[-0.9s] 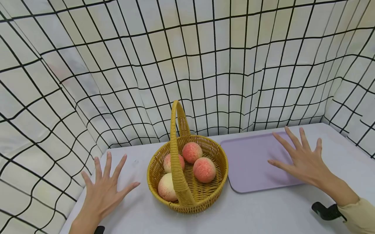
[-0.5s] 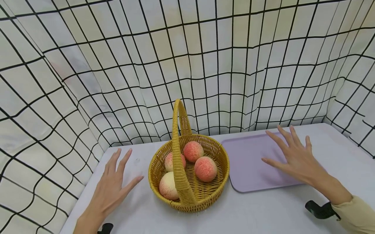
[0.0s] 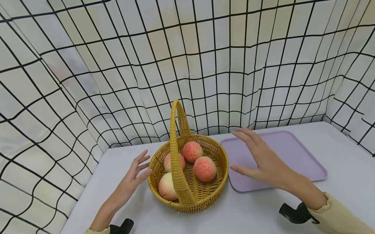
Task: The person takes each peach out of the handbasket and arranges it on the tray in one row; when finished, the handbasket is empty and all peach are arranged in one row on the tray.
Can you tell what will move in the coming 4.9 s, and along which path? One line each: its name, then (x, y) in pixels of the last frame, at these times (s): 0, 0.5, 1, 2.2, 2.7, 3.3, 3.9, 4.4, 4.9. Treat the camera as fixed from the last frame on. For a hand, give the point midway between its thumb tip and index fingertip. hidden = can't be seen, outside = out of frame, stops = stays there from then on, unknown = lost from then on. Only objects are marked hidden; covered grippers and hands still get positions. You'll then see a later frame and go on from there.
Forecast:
pink-red peach: (204, 170) (204, 170) (204, 169) (205, 165) (226, 147) (242, 145) (239, 157) stops
left hand: (143, 158) (153, 165) (154, 169) stops
right hand: (225, 149) (194, 164) (191, 170) (193, 168) (214, 149) (231, 147) (227, 158) stops

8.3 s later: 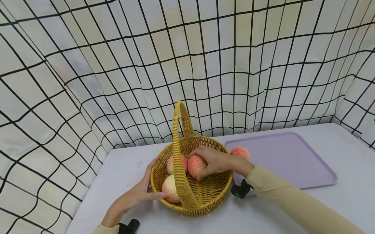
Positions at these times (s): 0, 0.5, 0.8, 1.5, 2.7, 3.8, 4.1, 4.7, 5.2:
speckled red peach: (197, 166) (204, 165) (222, 148) (267, 152) (262, 156) stops
right hand: (186, 168) (192, 167) (211, 149) (255, 152) (250, 155) (181, 166) (167, 182) (165, 189) (163, 191)

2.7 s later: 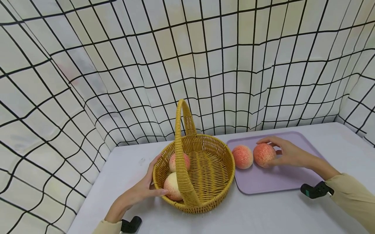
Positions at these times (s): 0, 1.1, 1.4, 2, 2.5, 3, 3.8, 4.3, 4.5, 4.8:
large cream and pink peach: (175, 187) (175, 187) (175, 187) (175, 187) (176, 189) (183, 190) (257, 146) (295, 152) (294, 157) (289, 158)
right hand: (252, 154) (183, 163) (169, 179) (167, 187) (165, 188) (178, 196) (244, 148) (281, 150) (280, 154) (277, 155)

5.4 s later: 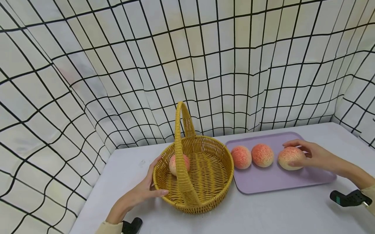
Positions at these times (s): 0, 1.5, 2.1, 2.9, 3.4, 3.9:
large cream and pink peach: (291, 158) (288, 154) (286, 153) stops
right hand: (278, 153) (276, 151) (275, 150) (237, 128) (172, 150) (163, 157)

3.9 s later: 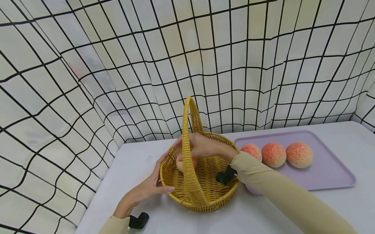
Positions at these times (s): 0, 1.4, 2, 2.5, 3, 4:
yellow and red peach: (186, 162) (190, 158) (264, 153) (335, 154) (332, 156) (325, 152)
right hand: (170, 153) (179, 165) (249, 156) (319, 153) (318, 153) (312, 150)

